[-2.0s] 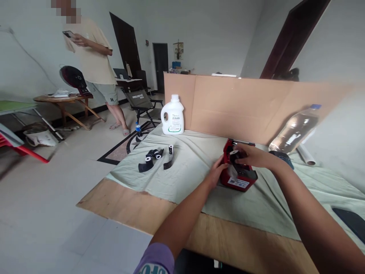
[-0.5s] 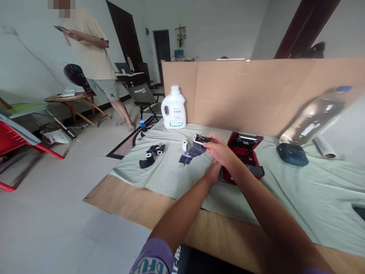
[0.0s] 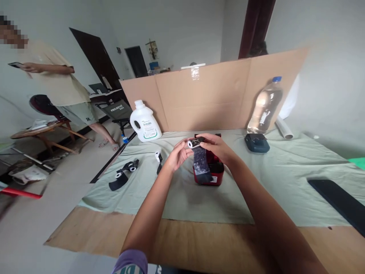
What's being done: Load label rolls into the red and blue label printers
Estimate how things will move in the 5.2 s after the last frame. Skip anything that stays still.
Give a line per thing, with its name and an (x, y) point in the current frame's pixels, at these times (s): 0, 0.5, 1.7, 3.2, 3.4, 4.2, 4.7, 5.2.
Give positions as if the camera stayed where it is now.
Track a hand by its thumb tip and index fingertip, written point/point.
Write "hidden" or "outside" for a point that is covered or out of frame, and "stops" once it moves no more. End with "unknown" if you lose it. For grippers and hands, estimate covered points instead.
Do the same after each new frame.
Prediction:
black label roll with white core: (194, 144) (202, 151) (199, 149) (205, 169) (206, 169) hidden hidden hidden
left hand: (189, 144)/(193, 140) (202, 148)/(200, 144) (195, 154)/(198, 145) (205, 177)/(198, 155) (207, 175)/(201, 154) (193, 166)/(196, 154) (193, 167)/(199, 158) (194, 167)/(200, 160)
right hand: (199, 145)/(195, 138) (203, 153)/(195, 147) (199, 152)/(199, 154) (215, 136)/(217, 138) (217, 136)/(217, 137) (220, 159)/(218, 147) (222, 157)/(218, 150) (221, 159)/(221, 151)

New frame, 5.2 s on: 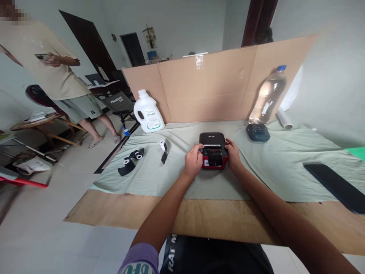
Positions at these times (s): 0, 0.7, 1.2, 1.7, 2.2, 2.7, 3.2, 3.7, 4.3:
red and black label printer: (213, 151) (213, 152) (213, 151) (197, 142) (182, 134) (162, 131) stops
dark blue label printer: (258, 132) (258, 132) (258, 132) (258, 132) (258, 132) (258, 132) (260, 132) (254, 133) (215, 149)
black label roll with white core: (164, 146) (162, 148) (156, 154) (150, 157) stops
left hand: (199, 153)/(205, 147) (162, 149)/(163, 143) (157, 155)/(158, 149) (175, 150)/(172, 141) (173, 137)/(173, 131) (155, 130)/(155, 127) (198, 160)/(201, 155) (216, 196)/(222, 179) (203, 150)/(205, 145)

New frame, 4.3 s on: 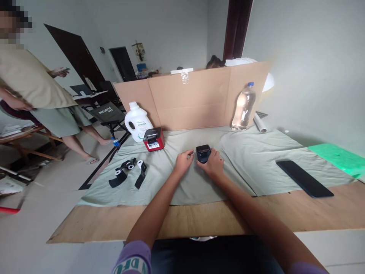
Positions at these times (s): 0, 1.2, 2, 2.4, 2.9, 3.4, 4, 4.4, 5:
black label roll with white core: (141, 166) (141, 166) (141, 166) (141, 166) (141, 166) (141, 166) (141, 166) (153, 162) (174, 155)
small black label roll: hidden hidden hidden hidden hidden (207, 149) (168, 152) (156, 166) (156, 166)
left hand: (191, 155)/(193, 150) (193, 162)/(195, 156) (192, 161)/(194, 152) (195, 158)/(194, 146) (197, 144)/(201, 141) (205, 155)/(206, 154) (168, 152)/(168, 144) (153, 160)/(150, 155) (175, 152)/(173, 147)

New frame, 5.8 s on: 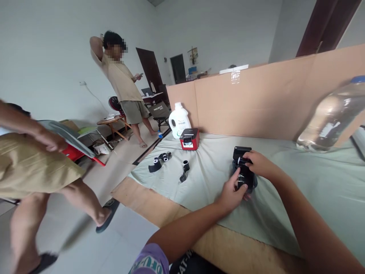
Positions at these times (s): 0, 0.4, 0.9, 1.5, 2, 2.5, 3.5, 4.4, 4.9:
dark blue label printer: (243, 170) (243, 169) (243, 167) (243, 175) (244, 174) (244, 173) (242, 171) (315, 159) (325, 167)
left hand: (250, 186)/(238, 169) (252, 189)/(244, 172) (253, 188)/(247, 175) (251, 188)/(250, 176) (253, 188)/(251, 175) (253, 188)/(250, 175) (251, 197)/(260, 194) (255, 201)/(265, 193) (179, 138)/(178, 136)
right hand: (248, 163)/(242, 160) (246, 163)/(240, 159) (248, 154)/(248, 147) (249, 165)/(241, 164) (245, 165)/(245, 159) (245, 165)/(247, 159) (235, 173)/(247, 160) (292, 158)/(316, 148) (197, 147)/(202, 137)

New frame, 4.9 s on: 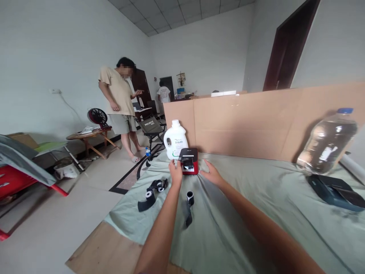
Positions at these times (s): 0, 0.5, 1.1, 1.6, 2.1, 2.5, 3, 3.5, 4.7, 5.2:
red and black label printer: (189, 161) (189, 160) (245, 190) (251, 203) (250, 202) (250, 203) (249, 204) (249, 204) (252, 203) (252, 210)
black label roll with white core: hidden hidden hidden hidden hidden hidden hidden hidden (248, 191) (225, 176)
left hand: (177, 161)/(175, 158) (182, 159)/(182, 156) (233, 195)/(227, 181) (237, 211)/(231, 195) (238, 214)/(231, 194) (232, 211)/(234, 199) (229, 203)/(235, 202) (227, 196)/(231, 204) (229, 200)/(235, 200) (229, 198)/(235, 198)

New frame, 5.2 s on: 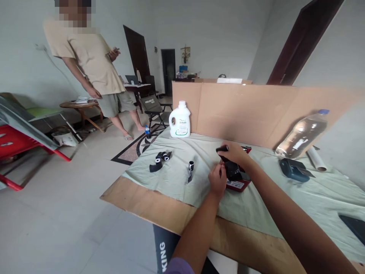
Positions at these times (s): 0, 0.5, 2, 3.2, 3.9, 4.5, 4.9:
black label roll with white core: (223, 150) (177, 148) (181, 156) stops
small black label roll: (191, 166) (191, 166) (224, 157) (233, 162) hidden hidden hidden
right hand: (220, 152)/(220, 150) (174, 146)/(177, 145) (226, 157)/(219, 151) (235, 164)/(231, 162) (248, 166)/(249, 156) (246, 168)/(243, 158) (247, 168)/(244, 159)

